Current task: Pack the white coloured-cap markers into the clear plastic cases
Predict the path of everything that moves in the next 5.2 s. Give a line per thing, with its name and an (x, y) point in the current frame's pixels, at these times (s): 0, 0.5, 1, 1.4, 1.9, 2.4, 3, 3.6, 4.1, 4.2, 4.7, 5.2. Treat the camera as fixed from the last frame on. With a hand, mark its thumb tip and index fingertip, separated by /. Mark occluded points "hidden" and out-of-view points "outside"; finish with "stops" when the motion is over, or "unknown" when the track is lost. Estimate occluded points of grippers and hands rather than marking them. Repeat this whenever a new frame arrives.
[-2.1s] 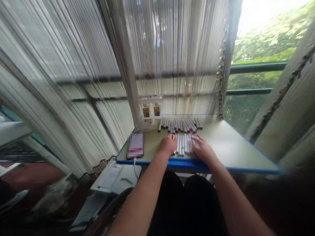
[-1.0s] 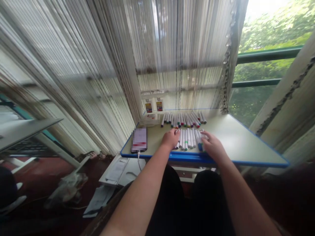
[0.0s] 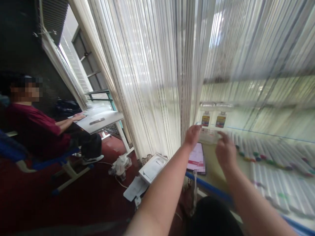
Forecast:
clear plastic hinged case: (209, 136) (204, 135) (205, 135) (204, 134) (201, 134) (200, 132) (194, 128) (228, 143) (304, 160) outside (300, 153) (292, 164)
right hand: (216, 140)/(213, 133) (211, 144)/(211, 137) (214, 144)/(213, 139) (211, 148)/(207, 138) (207, 142)/(203, 139) (203, 141)/(202, 139) (200, 141)/(198, 137) (270, 136)/(262, 129) outside outside outside outside

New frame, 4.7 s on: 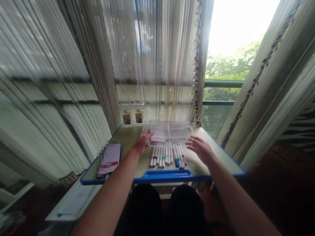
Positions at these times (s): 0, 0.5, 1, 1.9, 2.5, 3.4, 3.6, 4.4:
clear plastic hinged case: (168, 134) (167, 142) (171, 137) (177, 136) (203, 144) (203, 151) (203, 153) (204, 153)
left hand: (156, 132)/(156, 132) (155, 136)/(154, 138) (153, 135)/(153, 139) (162, 136)/(162, 138) (192, 173)/(185, 159) (178, 151)/(179, 154) (177, 151)/(182, 150) (178, 142)/(179, 143)
right hand: (190, 140)/(191, 138) (188, 146)/(189, 141) (191, 145)/(193, 138) (197, 140)/(200, 136) (223, 147)/(227, 143) (230, 152)/(229, 146) (230, 154)/(229, 146) (192, 157)/(190, 155)

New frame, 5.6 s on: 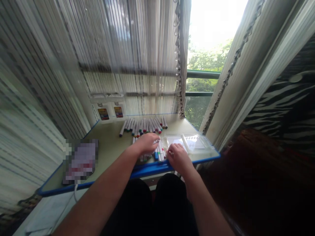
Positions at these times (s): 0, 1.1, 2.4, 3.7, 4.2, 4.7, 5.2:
white marker with pale cap: (161, 152) (161, 152) (173, 137) (173, 134) (172, 139) (169, 140) (167, 140)
left hand: (157, 144)/(161, 142) (148, 135)/(156, 131) (166, 134)/(165, 133) (166, 129)/(167, 130) (164, 141)/(166, 142) (164, 141)/(165, 142) (162, 138)/(164, 140)
right hand: (169, 151)/(169, 154) (162, 162)/(160, 159) (186, 140)/(184, 139) (172, 144)/(170, 138) (169, 145)/(168, 141) stops

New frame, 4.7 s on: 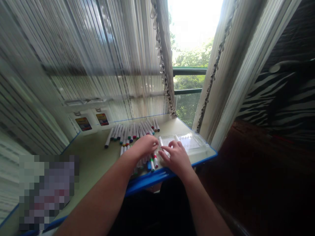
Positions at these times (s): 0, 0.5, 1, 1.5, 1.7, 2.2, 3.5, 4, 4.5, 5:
white marker with red cap: (156, 159) (156, 159) (156, 159) (156, 159) (156, 159) (152, 157) (160, 145) (166, 146) stops
left hand: (157, 146)/(159, 148) (155, 144)/(157, 144) (154, 140)/(157, 140) (148, 140)/(153, 139) (148, 142)/(152, 142) (152, 139)/(153, 139) (160, 132)/(158, 129) (157, 139)/(163, 129) (156, 142)/(164, 140) (157, 142)/(164, 141)
right hand: (161, 151)/(160, 147) (162, 151)/(160, 146) (163, 150)/(161, 147) (158, 167)/(155, 164) (157, 167)/(154, 164) (155, 168)/(153, 163) (163, 159)/(158, 152) (166, 152)/(163, 148) (165, 152)/(162, 149) (165, 151)/(162, 151)

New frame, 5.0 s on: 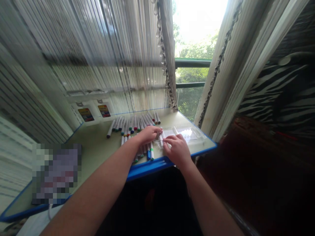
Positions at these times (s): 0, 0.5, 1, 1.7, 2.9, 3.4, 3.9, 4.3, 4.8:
white marker with green cap: (152, 151) (152, 151) (152, 151) (149, 148) (157, 134) (164, 130) (169, 130) (172, 133) (173, 132)
left hand: (157, 133)/(163, 134) (153, 131)/(160, 129) (150, 134)/(153, 133) (152, 133)/(153, 132) (158, 122)/(158, 124) (164, 126)/(163, 123) (163, 131)/(168, 127) (169, 138)/(170, 132) (170, 141)/(174, 136)
right hand: (165, 142)/(162, 142) (165, 141)/(164, 136) (153, 160)/(155, 149) (153, 159)/(154, 148) (163, 151)/(156, 143) (165, 147)/(160, 141) (171, 141)/(167, 136) (175, 139)/(171, 137) (173, 140)/(171, 139)

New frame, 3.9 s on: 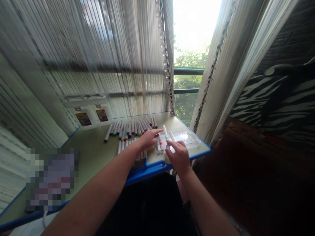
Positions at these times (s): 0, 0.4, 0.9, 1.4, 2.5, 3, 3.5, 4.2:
clear plastic hinged case: (176, 140) (176, 140) (176, 140) (174, 142) (169, 154) (165, 159) stops
white marker with green cap: (166, 136) (168, 139) (170, 137) (165, 141) (158, 142) (157, 145) (157, 140) (157, 143)
left hand: (160, 136)/(165, 132) (166, 143)/(167, 137) (167, 146)/(170, 141) (160, 149)/(168, 140) (160, 149)/(157, 145) (152, 151)/(153, 147) (151, 143)/(152, 140) (149, 144)/(151, 143)

